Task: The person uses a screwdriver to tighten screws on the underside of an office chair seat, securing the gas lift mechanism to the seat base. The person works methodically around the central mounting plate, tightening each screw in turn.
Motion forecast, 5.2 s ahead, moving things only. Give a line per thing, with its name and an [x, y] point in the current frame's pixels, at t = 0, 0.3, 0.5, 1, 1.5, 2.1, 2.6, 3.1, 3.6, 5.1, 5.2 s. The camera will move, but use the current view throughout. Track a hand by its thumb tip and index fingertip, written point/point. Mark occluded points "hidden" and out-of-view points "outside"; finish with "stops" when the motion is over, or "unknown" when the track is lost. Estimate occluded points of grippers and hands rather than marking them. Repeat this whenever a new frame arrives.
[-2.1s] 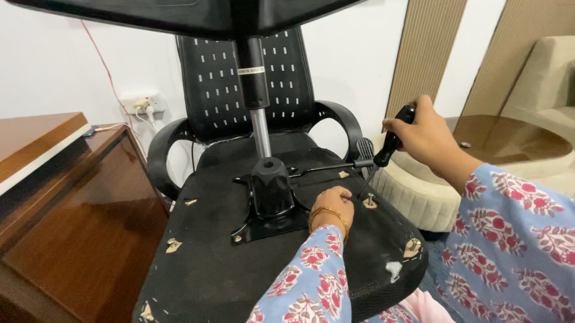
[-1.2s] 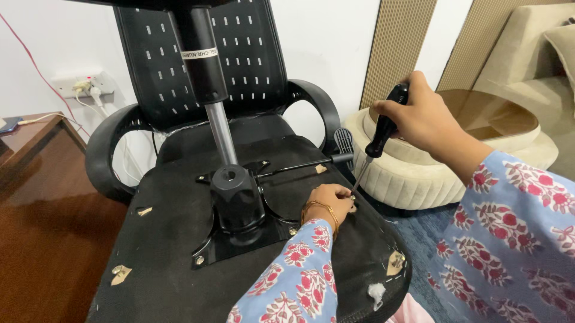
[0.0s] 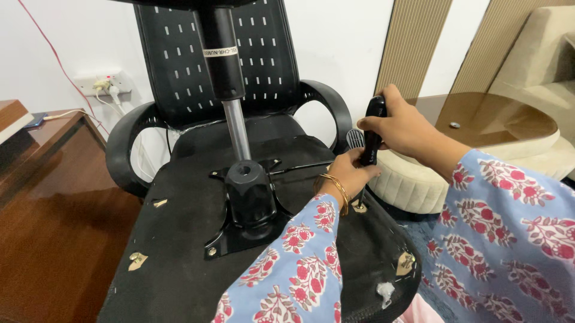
left hand: [378, 168]/[372, 158] [384, 160]/[370, 154] [383, 163]/[362, 156] [377, 153]/[367, 145] [375, 156]/[364, 143] [372, 159]/[364, 152] [377, 161]/[363, 150] [373, 160]/[358, 146] [376, 162]/[363, 152] stops
right hand: [363, 124]/[381, 108] [363, 122]/[375, 106] [358, 117]/[378, 109] [370, 116]/[381, 115] [363, 118]/[377, 105] [351, 128]/[362, 108] [354, 119]/[372, 105] [360, 116]/[379, 102] [357, 118]/[373, 115] [355, 123]/[377, 117] [358, 121]/[376, 118]

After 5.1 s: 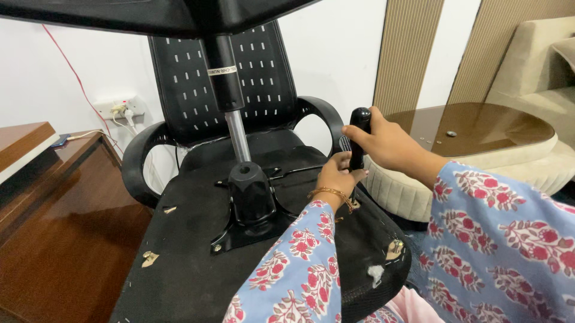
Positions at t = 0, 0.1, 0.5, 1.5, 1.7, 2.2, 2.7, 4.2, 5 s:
black-handled screwdriver: [357, 156] [357, 156] [353, 158] [358, 156] [367, 154] [390, 161] [400, 165] [407, 180] [389, 175]
left hand: [368, 170]/[352, 156] [368, 169]/[355, 156] [371, 173]/[350, 168] [367, 173]/[354, 165] [347, 185]/[349, 172] [361, 198]/[365, 188] [376, 210]/[385, 200] [410, 195]/[412, 181] [409, 192]/[386, 181]
right hand: [344, 130]/[365, 124] [347, 129]/[365, 125] [351, 141]/[362, 123] [352, 135]/[376, 117] [367, 130]/[391, 118] [388, 119]/[409, 114] [397, 121]/[418, 111] [412, 145]/[424, 127] [375, 131]/[378, 129]

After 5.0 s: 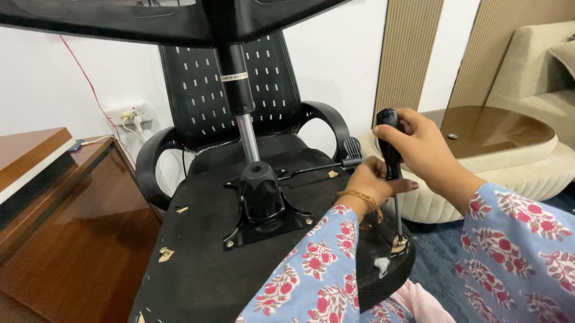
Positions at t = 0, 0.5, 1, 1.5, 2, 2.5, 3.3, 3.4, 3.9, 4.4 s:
black-handled screwdriver: [394, 172] [403, 172] [407, 173] [409, 173] [400, 173] [393, 172] [407, 170] [406, 170] [399, 170] [404, 174]
left hand: [414, 188]/[391, 179] [415, 193]/[403, 180] [412, 187]/[412, 185] [422, 188]/[416, 182] [421, 190]/[402, 183] [404, 183]/[402, 180] [413, 179]/[419, 178] [412, 179]/[417, 178] [415, 184]/[411, 178] [420, 193]/[403, 179]
right hand: [379, 129]/[382, 128] [399, 110]/[396, 123] [413, 100]/[406, 122] [425, 100]/[404, 111] [410, 104]/[389, 122] [369, 115]/[377, 124] [410, 93]/[398, 115] [395, 100]/[397, 114] [404, 103]/[388, 113] [395, 105]/[399, 117]

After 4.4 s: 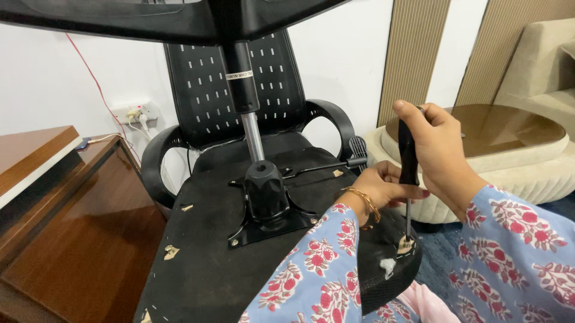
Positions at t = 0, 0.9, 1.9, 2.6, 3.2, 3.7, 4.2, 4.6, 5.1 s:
left hand: [425, 194]/[408, 179] [427, 185]/[408, 177] [420, 185]/[415, 185] [411, 181]/[414, 177] [417, 183]/[412, 178] [419, 183]/[415, 177] [423, 188]/[411, 177] [411, 235]/[408, 223] [410, 241]/[407, 235]
right hand: [401, 104]/[405, 116] [404, 102]/[397, 115] [425, 97]/[403, 110] [409, 102]/[396, 109] [402, 103]/[400, 113] [425, 99]/[401, 109] [397, 110]/[394, 115] [403, 102]/[396, 120] [391, 120]/[404, 135]

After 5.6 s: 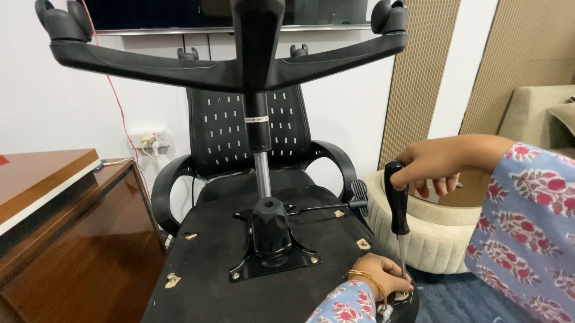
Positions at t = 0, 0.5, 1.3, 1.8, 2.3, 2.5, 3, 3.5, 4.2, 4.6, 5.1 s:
black-handled screwdriver: [400, 221] [406, 227] [415, 220] [409, 219] [414, 217] [409, 217] [421, 220] [420, 220] [421, 234] [437, 217] [436, 222]
left hand: [410, 287]/[404, 285] [410, 287]/[400, 285] [414, 291]/[405, 285] [414, 290]/[406, 285] [410, 291]/[406, 283] [409, 290]/[405, 283] [409, 287]/[402, 284] [407, 281]/[400, 279] [401, 278]/[396, 275] [401, 278]/[397, 271] [389, 266]/[395, 269]
right hand: [395, 185]/[406, 187] [387, 186]/[398, 185] [418, 182]/[412, 171] [402, 181]/[401, 174] [399, 169]/[414, 169] [400, 181]/[407, 171] [414, 179]/[421, 177] [419, 186]/[423, 186] [442, 228]/[435, 209] [445, 183]/[464, 180] [442, 185]/[463, 179]

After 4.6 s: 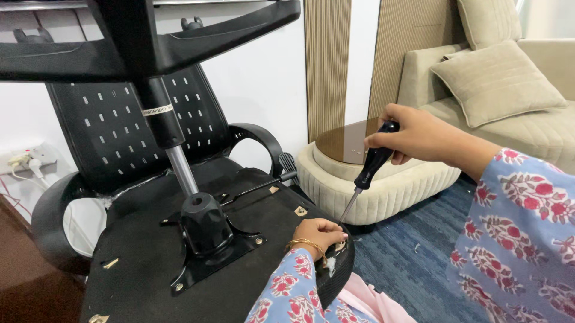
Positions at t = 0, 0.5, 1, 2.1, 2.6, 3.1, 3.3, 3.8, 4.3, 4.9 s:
black-handled screwdriver: [366, 176] [365, 181] [363, 179] [357, 180] [358, 180] [356, 182] [351, 184] [351, 183] [348, 181] [343, 183]
left hand: [344, 237]/[340, 232] [333, 230]/[338, 231] [336, 231]/[340, 230] [336, 233]/[340, 229] [336, 233]/[340, 231] [335, 231]/[342, 227] [338, 227]/[344, 221] [348, 230]/[347, 224] [345, 231]/[344, 224] [346, 236]/[343, 230]
right hand: [368, 143]/[383, 138] [366, 146]/[381, 137] [362, 144]/[376, 136] [355, 145]/[367, 132] [355, 145]/[367, 129] [353, 149]/[362, 133] [344, 151]/[354, 133] [343, 151]/[354, 133] [337, 154]/[357, 129] [335, 159]/[342, 135]

